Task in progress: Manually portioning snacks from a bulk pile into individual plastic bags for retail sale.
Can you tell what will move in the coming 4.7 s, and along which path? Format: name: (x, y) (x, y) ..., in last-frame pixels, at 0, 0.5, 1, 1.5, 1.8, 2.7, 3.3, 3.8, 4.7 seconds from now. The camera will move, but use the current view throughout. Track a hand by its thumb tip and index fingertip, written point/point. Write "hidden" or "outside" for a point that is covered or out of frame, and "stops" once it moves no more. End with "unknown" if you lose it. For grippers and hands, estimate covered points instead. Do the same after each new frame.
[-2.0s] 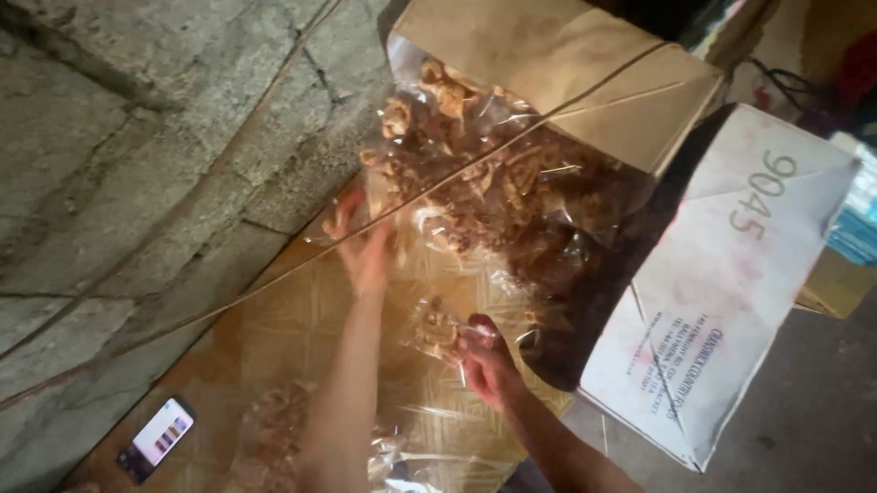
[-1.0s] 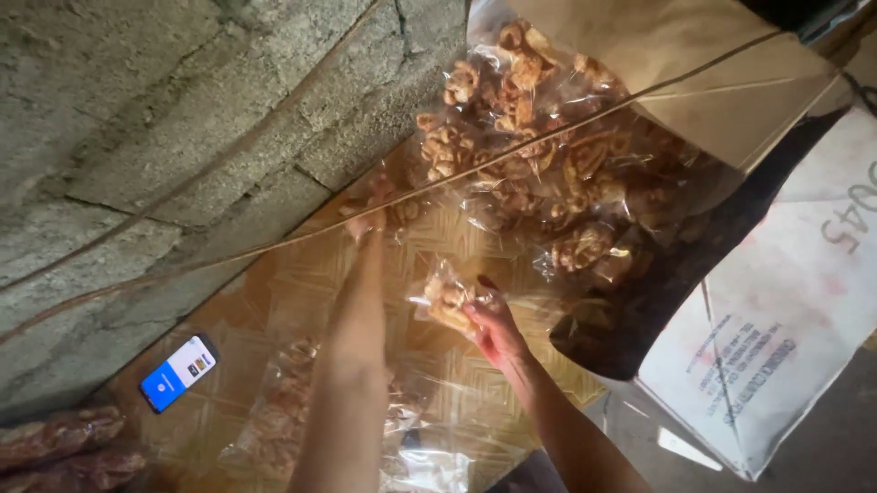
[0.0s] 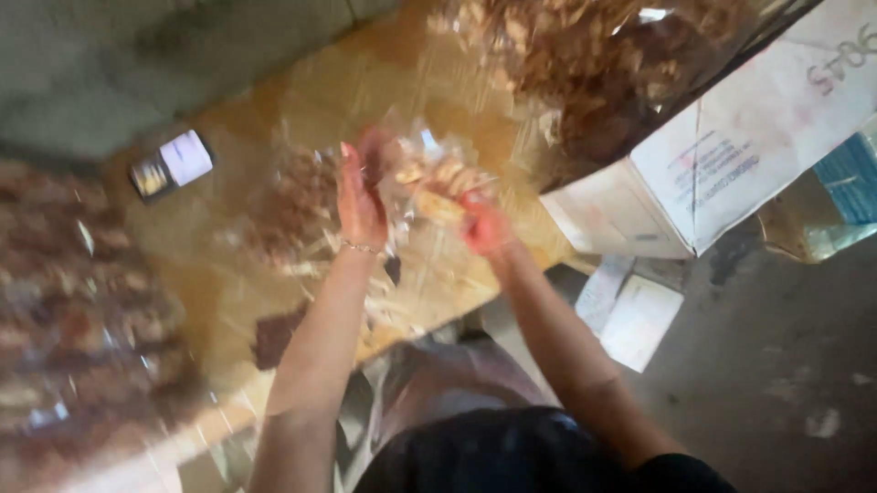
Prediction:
large clear plastic bag of snack packets: (322, 226) (335, 240) (333, 253) (315, 261) (309, 261) (307, 253) (295, 248) (320, 253) (312, 252)
small clear packet of pale snacks: (444, 189) (534, 308) (432, 303) (363, 309) (317, 298) hidden hidden hidden hidden
small clear packet of brown snacks: (400, 162) (514, 300) hidden hidden hidden hidden hidden hidden hidden
left hand: (346, 144)/(376, 137) (439, 298)/(419, 295) (396, 335)/(395, 337) (380, 360)/(370, 354) (378, 367)/(376, 361) (348, 304)/(320, 252) (354, 296)/(325, 248) (348, 230)/(325, 191) (352, 225)/(338, 192)
right hand: (474, 192)/(470, 190) (556, 332)/(547, 308) (433, 327)/(423, 285) (371, 336)/(365, 287) (311, 322)/(305, 281) (359, 258)/(359, 236) (318, 230)/(321, 225) (415, 236)/(399, 245) (377, 209)/(366, 204)

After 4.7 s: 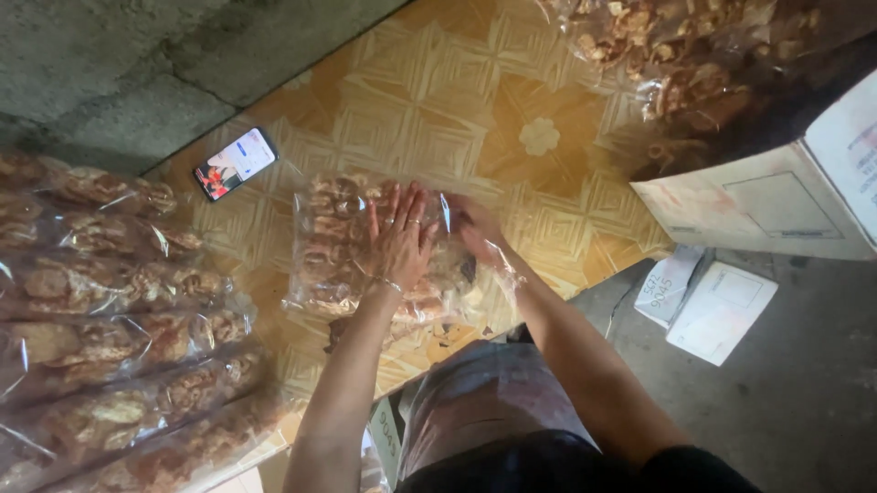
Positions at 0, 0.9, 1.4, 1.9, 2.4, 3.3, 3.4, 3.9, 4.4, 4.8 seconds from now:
large clear plastic bag of snack packets: (395, 251) (377, 253) (424, 226) stops
small clear packet of golden snacks: hidden hidden hidden hidden hidden (591, 182) (578, 181) (599, 190) (617, 192) (594, 184)
small clear packet of pinkish snacks: hidden hidden hidden hidden hidden (606, 135) (606, 135) (601, 136) (589, 96) (581, 169)
left hand: (439, 224)/(425, 189) (448, 245)/(441, 210) (567, 201)/(569, 165) (744, 157)/(712, 151) (712, 164)/(707, 156) (551, 174)/(550, 173) (570, 180)/(554, 163) (615, 139)/(580, 129) (611, 109)/(571, 91) (545, 151)/(542, 150)
right hand: (458, 204)/(445, 198) (436, 281)/(435, 265) (565, 281)/(560, 264) (670, 282)/(661, 268) (659, 284)/(650, 262) (614, 200)/(619, 162) (599, 190)/(602, 166) (598, 201)/(604, 186) (626, 201)/(626, 197) (611, 173)/(611, 163)

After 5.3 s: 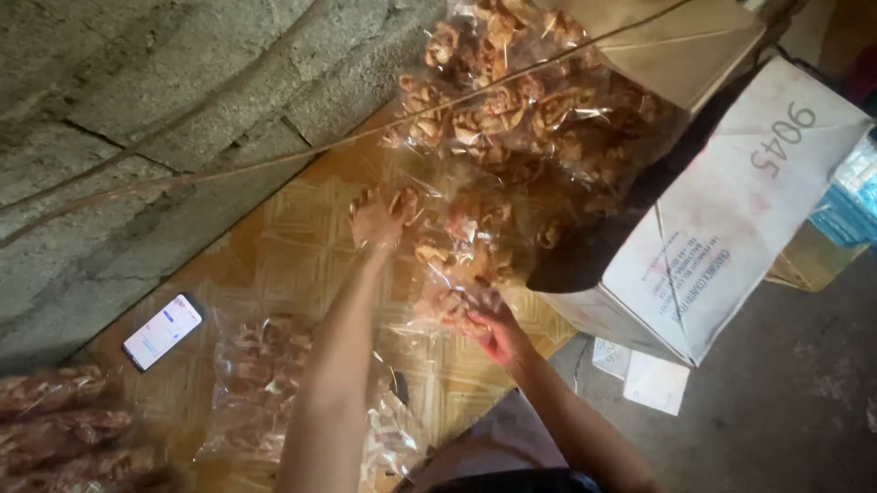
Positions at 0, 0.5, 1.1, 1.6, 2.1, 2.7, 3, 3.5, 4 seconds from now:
large clear plastic bag of snack packets: (302, 390) (302, 390) (298, 396) (301, 380) (292, 428) (319, 400) (313, 397) (325, 396) (354, 392)
small clear packet of golden snacks: (456, 315) (458, 304) (474, 319) (499, 406) (428, 422) (401, 383) (406, 385) hidden hidden
small clear packet of pinkish snacks: (445, 305) (453, 289) (462, 309) (486, 404) (418, 417) (393, 377) (402, 377) hidden hidden
small clear packet of curled snacks: (388, 208) (391, 251) (447, 309) (474, 422) (404, 445) hidden hidden hidden hidden
left hand: (419, 199)/(392, 189) (382, 221)/(380, 224) (415, 363)/(392, 351) (413, 368)/(408, 368) (383, 396)/(383, 392) (393, 417)/(381, 342) (390, 425)/(398, 342) (415, 408)/(423, 345) (459, 209)/(434, 184)
right hand: (466, 309)/(476, 273) (473, 293)/(466, 290) (510, 338)/(500, 322) (513, 410)/(497, 373) (425, 455)/(419, 407) (417, 393)/(405, 374) (390, 404)/(389, 369) (456, 401)/(445, 370) (452, 292)/(448, 265)

